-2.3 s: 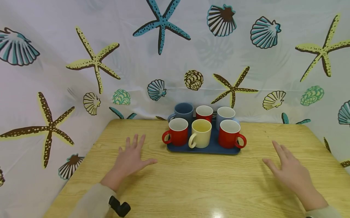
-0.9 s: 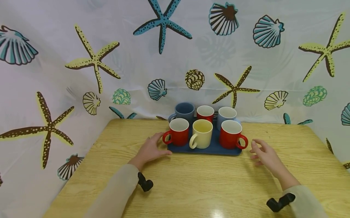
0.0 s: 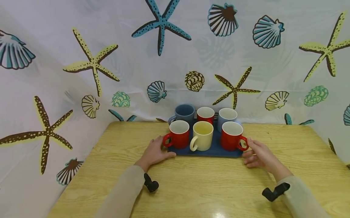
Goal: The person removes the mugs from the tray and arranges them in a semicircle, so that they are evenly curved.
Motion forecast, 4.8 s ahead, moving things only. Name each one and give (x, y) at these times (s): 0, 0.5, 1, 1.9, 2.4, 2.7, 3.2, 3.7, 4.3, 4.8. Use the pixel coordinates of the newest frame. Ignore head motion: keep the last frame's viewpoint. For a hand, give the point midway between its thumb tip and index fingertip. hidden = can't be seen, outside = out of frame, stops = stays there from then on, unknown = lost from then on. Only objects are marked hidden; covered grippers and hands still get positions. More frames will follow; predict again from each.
red mug with white interior: (232, 136) (232, 136) (232, 135) (233, 137) (236, 137) (242, 138) (250, 145) (258, 156) (259, 170) (251, 183)
right hand: (230, 137) (227, 137) (228, 136) (230, 138) (233, 139) (239, 141) (249, 148) (259, 159) (260, 173) (256, 186)

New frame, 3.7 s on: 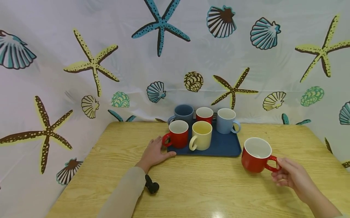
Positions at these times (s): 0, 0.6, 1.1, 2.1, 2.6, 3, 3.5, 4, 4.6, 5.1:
red mug with white interior: (256, 155) (257, 169) (249, 182) (241, 199) (238, 207) stops
right hand: (258, 158) (258, 171) (254, 184) unknown

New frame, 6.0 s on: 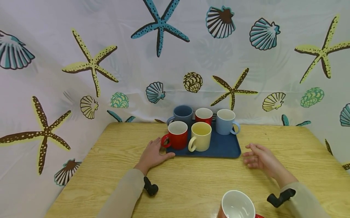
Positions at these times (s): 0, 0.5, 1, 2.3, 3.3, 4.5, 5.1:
light blue mug: (225, 122) (225, 122) (225, 122) (225, 122) (226, 125) (227, 138) (227, 145)
right hand: (231, 141) (229, 133) (228, 128) (220, 125) (222, 127) (226, 139) (227, 146)

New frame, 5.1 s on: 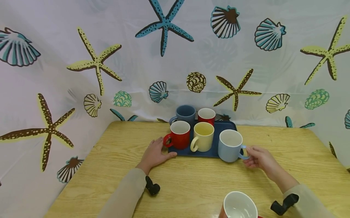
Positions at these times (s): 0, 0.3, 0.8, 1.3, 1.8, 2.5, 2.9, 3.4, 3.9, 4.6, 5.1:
light blue mug: (230, 145) (229, 151) (227, 158) (224, 167) (222, 175) (220, 184) stops
right hand: (230, 147) (230, 152) (229, 158) (228, 167) (229, 172) (226, 177) (226, 179) (227, 179) (230, 173) (229, 159) (225, 150)

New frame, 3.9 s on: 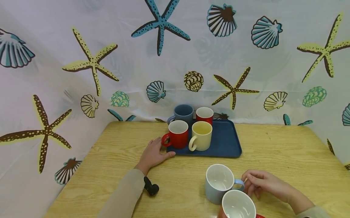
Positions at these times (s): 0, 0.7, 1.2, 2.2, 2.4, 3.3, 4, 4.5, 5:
right hand: (229, 172) (227, 158) (223, 149) (214, 132) (212, 130) (205, 125) (200, 124) (197, 123) (194, 123)

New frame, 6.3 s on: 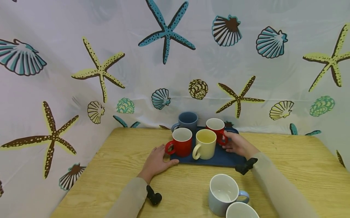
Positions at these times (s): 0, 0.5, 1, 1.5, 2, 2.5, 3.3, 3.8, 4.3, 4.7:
red mug with white interior: (216, 128) (221, 135) (224, 139) (226, 143) (227, 145) (226, 148) (214, 159) (209, 167) (206, 170) (208, 171)
right hand: (210, 133) (216, 137) (220, 139) (223, 142) (225, 145) (227, 148) (220, 155) (215, 159) (212, 162) (213, 163)

